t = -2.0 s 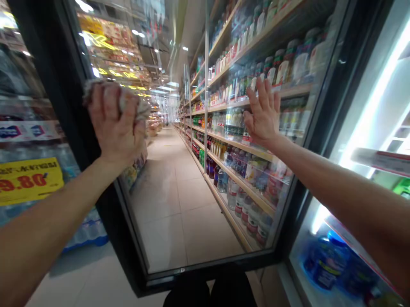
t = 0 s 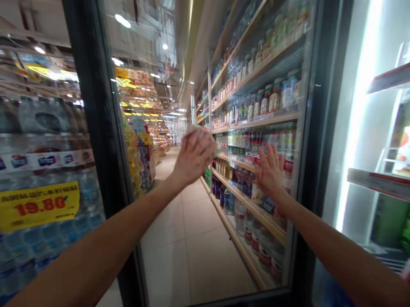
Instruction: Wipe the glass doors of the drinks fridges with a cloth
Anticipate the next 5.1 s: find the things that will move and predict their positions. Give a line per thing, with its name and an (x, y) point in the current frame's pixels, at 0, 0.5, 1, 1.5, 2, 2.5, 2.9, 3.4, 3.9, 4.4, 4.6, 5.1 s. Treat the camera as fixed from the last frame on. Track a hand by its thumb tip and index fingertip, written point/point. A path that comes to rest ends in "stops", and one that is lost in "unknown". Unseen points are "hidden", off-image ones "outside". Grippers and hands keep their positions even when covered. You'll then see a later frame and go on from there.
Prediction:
crumpled whitish cleaning cloth: (200, 142) (223, 161) (233, 121) (245, 132) (251, 149) (295, 134) (273, 136) (286, 153) (271, 170) (240, 185) (282, 184) (271, 193)
left hand: (208, 162)/(215, 150) (224, 165)/(234, 157) (243, 146)/(250, 133) (251, 151)/(258, 140) (253, 163)/(259, 144) (209, 169)/(206, 145) (210, 168)/(206, 144) (210, 169)/(207, 146) (210, 178)/(207, 157) (214, 199)/(210, 180) stops
right hand: (255, 166)/(259, 149) (255, 167)/(258, 151) (264, 169)/(267, 152) (275, 172)/(279, 155) (262, 165)/(267, 145) (275, 139)/(285, 124) (257, 145)/(262, 128) (263, 163)/(277, 147) (259, 177)/(270, 162) (244, 194)/(246, 179) (264, 193)/(273, 179) (257, 203)/(267, 189)

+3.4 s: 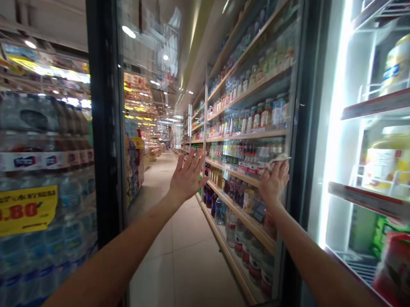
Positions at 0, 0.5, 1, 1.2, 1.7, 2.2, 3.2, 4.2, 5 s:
crumpled whitish cleaning cloth: (277, 165) (263, 180) (235, 193) (273, 193) (263, 202) (232, 213) (257, 230) (239, 209) (177, 242)
left hand: (208, 177)/(206, 155) (207, 186)/(205, 165) (210, 207)/(207, 188) (210, 207)/(207, 189) (209, 207)/(208, 189) (207, 226)/(207, 209) (206, 227)/(206, 209) (199, 230)/(203, 214) (153, 239)/(152, 220)
right hand: (257, 173)/(269, 159) (253, 186)/(263, 173) (238, 202)/(241, 187) (257, 202)/(265, 188) (251, 212)/(260, 198) (234, 225)/(233, 210) (246, 242)/(246, 227) (240, 217)/(238, 202) (185, 237)/(174, 232)

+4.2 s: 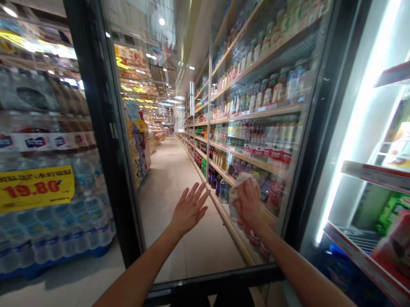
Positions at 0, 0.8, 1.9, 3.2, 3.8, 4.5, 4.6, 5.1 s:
crumpled whitish cleaning cloth: (244, 187) (185, 214) (149, 205) (211, 60) (240, 75) (264, 56) (219, 81) (235, 83)
left hand: (205, 205)/(209, 191) (163, 211)/(160, 195) (135, 213)/(127, 195) (164, 99)/(153, 76) (170, 102)/(155, 76) unknown
right hand: (245, 194)/(244, 181) (192, 211)/(182, 206) (146, 207)/(133, 200) (218, 71)/(215, 51) (243, 84)/(244, 66) (248, 73)/(254, 59) (228, 85)/(225, 69) (233, 91)/(232, 76)

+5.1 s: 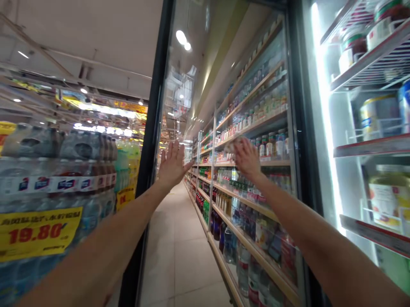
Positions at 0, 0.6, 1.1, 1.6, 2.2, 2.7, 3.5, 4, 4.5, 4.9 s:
crumpled whitish cleaning cloth: (238, 148) (242, 145) (217, 162) (219, 157) (199, 151) (171, 147) (180, 161) (194, 202) (186, 167) (190, 151)
left hand: (191, 161)/(182, 145) (190, 163)/(183, 148) (190, 171)/(185, 156) (222, 166)/(221, 152) (209, 162)/(208, 151) (190, 163)/(188, 150) (189, 177)/(190, 164) (190, 201)/(198, 189) (195, 183)/(200, 170) (204, 169)/(205, 156)
right hand: (237, 154)/(236, 144) (238, 158)/(239, 147) (224, 167)/(219, 157) (232, 160)/(232, 145) (240, 172)/(241, 160) (241, 174)/(241, 161) (241, 174)/(242, 161) (242, 174)/(242, 161) (243, 176)/(243, 162) (247, 180)/(246, 165)

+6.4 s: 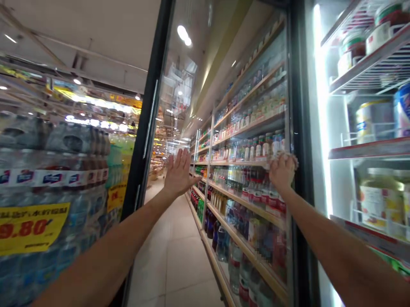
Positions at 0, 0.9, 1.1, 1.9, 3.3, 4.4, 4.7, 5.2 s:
crumpled whitish cleaning cloth: (284, 162) (271, 170) (228, 173) (270, 181) (262, 191) (243, 204) (237, 209) (235, 225)
left hand: (200, 176)/(190, 153) (202, 176)/(190, 154) (201, 176)/(190, 154) (207, 188)/(199, 165) (209, 205)/(200, 180) (210, 218)/(202, 193) (210, 219)/(203, 194) (215, 239)/(209, 212)
right hand: (266, 159)/(270, 150) (255, 169)/(261, 159) (228, 177)/(229, 163) (258, 182)/(265, 171) (254, 197)/(259, 185) (240, 213)/(238, 200) (237, 216)/(236, 202) (237, 230)/(234, 216)

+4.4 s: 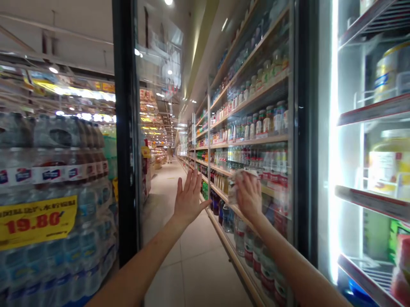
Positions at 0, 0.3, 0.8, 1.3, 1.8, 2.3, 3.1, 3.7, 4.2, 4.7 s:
crumpled whitish cleaning cloth: (243, 182) (237, 187) (237, 202) (250, 205) (277, 209) (280, 213) (277, 220) (255, 168) (195, 172) (160, 198)
left hand: (211, 198)/(201, 175) (211, 198)/(201, 176) (217, 216)/(210, 192) (219, 218)/(211, 196) (225, 230)/(220, 208) (228, 233)/(222, 209) (223, 240)/(221, 217) (204, 218)/(197, 197) (183, 212)/(175, 192) (145, 207)/(132, 186)
right hand: (241, 191)/(238, 178) (238, 194)/(237, 181) (238, 207)/(235, 194) (248, 212)/(245, 199) (261, 215)/(263, 201) (265, 221)/(269, 206) (265, 225)/(269, 211) (245, 181)/(250, 166) (197, 170)/(190, 159) (161, 199)/(147, 188)

